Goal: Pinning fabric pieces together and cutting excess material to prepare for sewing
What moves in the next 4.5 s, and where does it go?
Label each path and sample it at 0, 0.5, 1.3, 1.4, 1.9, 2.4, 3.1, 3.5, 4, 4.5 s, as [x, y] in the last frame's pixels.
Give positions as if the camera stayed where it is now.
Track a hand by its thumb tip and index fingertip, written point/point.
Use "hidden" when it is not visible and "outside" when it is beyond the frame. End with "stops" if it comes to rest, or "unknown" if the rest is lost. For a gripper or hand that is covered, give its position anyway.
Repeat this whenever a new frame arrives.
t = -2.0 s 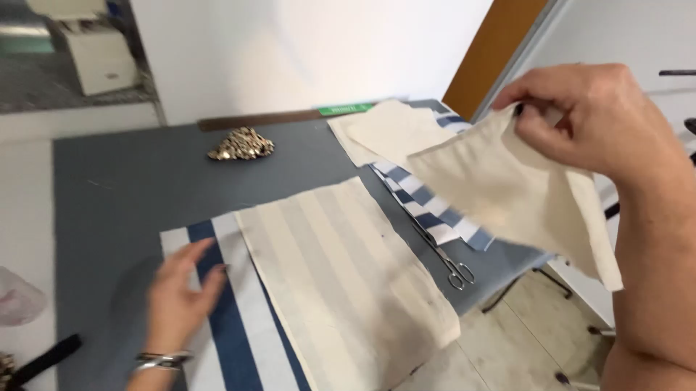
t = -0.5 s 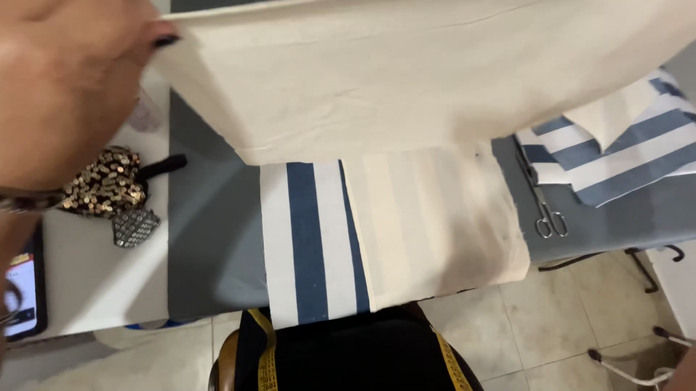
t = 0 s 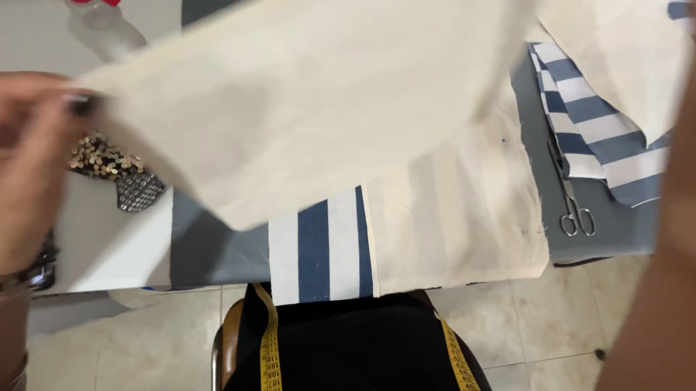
cream hemmed fabric panel: [315, 103] [307, 161] [323, 176] [323, 176] [330, 165] [342, 173] [338, 176] [340, 172] [350, 179] [340, 177]
left hand: [65, 98]/[69, 88] [389, 315]/[361, 328] [260, 196]/[248, 177] [265, 193]/[251, 173] [271, 209]/[267, 162] [289, 194]/[282, 146] [284, 194]/[276, 146] [286, 191]/[275, 142] [306, 181]/[307, 163] [373, 199]/[386, 196]

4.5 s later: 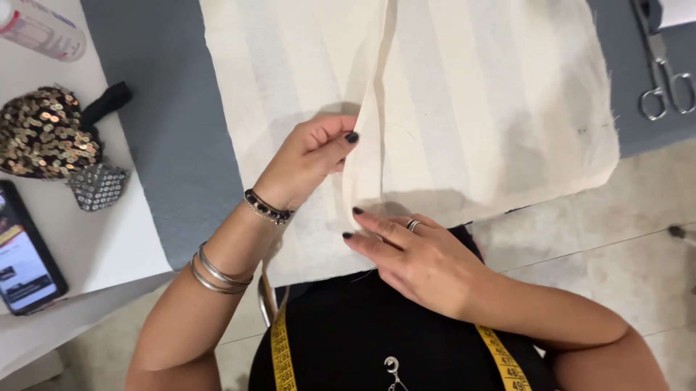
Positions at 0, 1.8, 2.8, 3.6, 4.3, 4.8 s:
cream hemmed fabric panel: [304, 119] [323, 106] [319, 93] [317, 111] [316, 114] [317, 104]
left hand: [355, 138]/[373, 128] [230, 70]/[218, 81] [214, 35]/[193, 29] [210, 53]/[190, 36] [210, 57]/[192, 39] unknown
right hand: [378, 263]/[354, 241] [422, 126]/[413, 109] [357, 7]/outside [366, 11]/[355, 13] [367, 21]/[359, 19] unknown

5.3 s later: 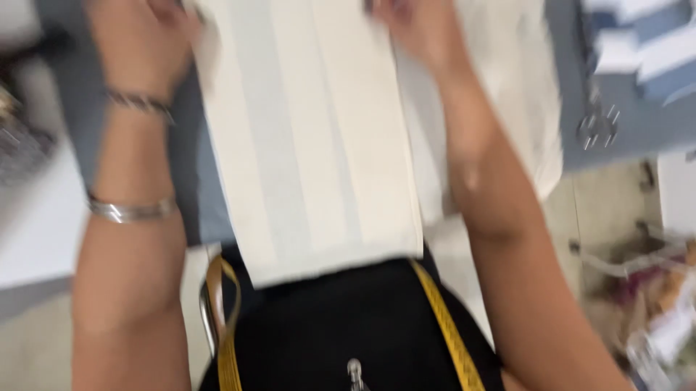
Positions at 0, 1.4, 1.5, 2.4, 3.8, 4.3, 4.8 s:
cream hemmed fabric panel: [307, 98] [314, 103] [312, 106] [312, 107] [319, 96] [315, 93] [319, 80]
left hand: [183, 13]/[178, 30] [209, 26]/outside [207, 25]/outside outside outside outside outside
right hand: [377, 3]/outside [377, 7]/outside [379, 9]/outside [376, 8]/outside outside outside outside

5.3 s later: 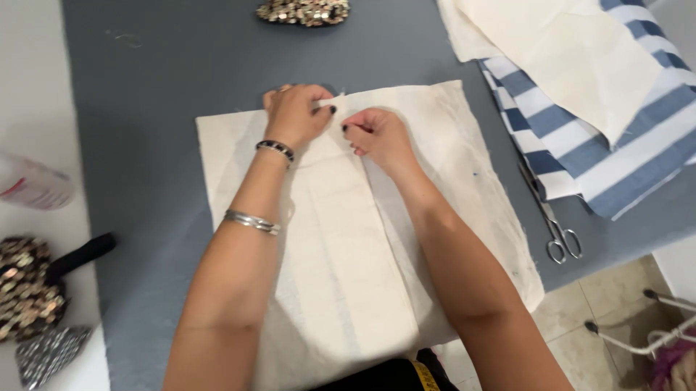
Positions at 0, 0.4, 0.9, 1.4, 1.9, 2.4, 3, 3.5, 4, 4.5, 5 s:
cream hemmed fabric panel: [310, 234] [309, 237] [306, 233] [310, 230] [309, 234] [312, 243] [312, 248] [306, 262] [314, 220] [307, 228] [302, 221]
left hand: [329, 108]/[331, 102] [335, 109]/[332, 104] [324, 105]/[332, 104] [320, 114]/[318, 100] [313, 110]/[314, 97] [252, 131]/[234, 120] [211, 139]/[209, 131] [225, 138]/[215, 120] [227, 139]/[219, 127] [217, 143]/[212, 130] [216, 141]/[207, 126]
right hand: [346, 132]/[347, 125] [347, 135]/[347, 131] [349, 132]/[344, 128] [349, 128]/[343, 130] [349, 123]/[355, 123] [341, 129]/[334, 113] [337, 133]/[333, 115] [184, 180]/[154, 169] outside outside outside

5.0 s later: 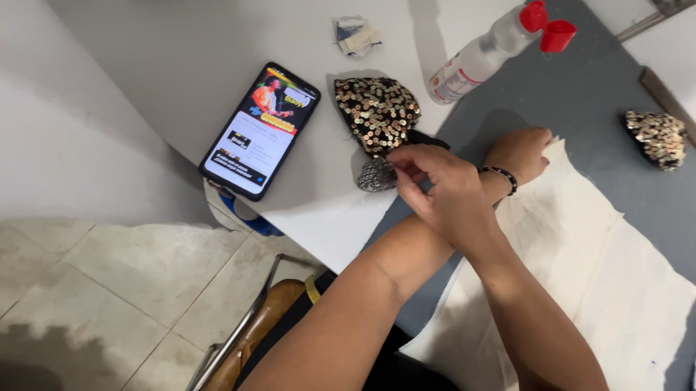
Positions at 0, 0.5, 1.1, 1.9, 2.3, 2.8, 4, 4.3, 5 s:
cream hemmed fabric panel: [527, 261] [525, 255] [491, 281] [503, 268] [504, 268] [505, 271] [537, 282] [535, 288] [520, 286]
sewing pin: hidden [396, 161] [476, 178] [564, 197] [555, 197] [554, 197] [542, 194] stops
left hand: [545, 161]/[545, 146] [544, 160]/[543, 147] [545, 194]/[536, 173] [533, 197]/[530, 183] [535, 197]/[533, 184] [517, 188]/[524, 186] [497, 306]/[508, 267] [480, 339]/[489, 321] [441, 355]/[464, 357]
right hand: [393, 174]/[389, 160] [406, 160]/[408, 155] [635, 186]/[624, 184] [578, 201]/[575, 201] [565, 206]/[568, 204] [565, 204]/[566, 202] [562, 209]/[562, 210] [607, 366]/[606, 347] [575, 379]/[583, 370]

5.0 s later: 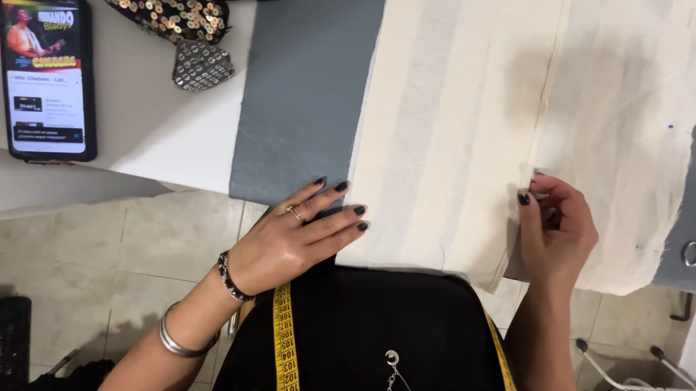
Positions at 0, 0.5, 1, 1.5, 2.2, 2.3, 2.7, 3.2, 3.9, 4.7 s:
cream hemmed fabric panel: [451, 119] [449, 125] [452, 132] [447, 132] [447, 126] [449, 121] [458, 107] [470, 112] stops
left hand: [339, 236]/[360, 229] [348, 231]/[362, 227] [350, 229]/[360, 226] [351, 225]/[359, 224] [346, 230]/[354, 225] [343, 227]/[352, 226] [344, 232]/[365, 217] [382, 110]/[372, 88] [406, 82]/[384, 52] [376, 158]/[395, 132]
right hand: [530, 197]/[538, 183] [531, 196]/[537, 182] [530, 196]/[536, 186] [528, 197]/[535, 186] [522, 216]/[522, 190] [499, 217]/[510, 182] [422, 224]/[444, 150] [423, 225]/[453, 150] [425, 225]/[454, 150] [422, 223]/[449, 153]

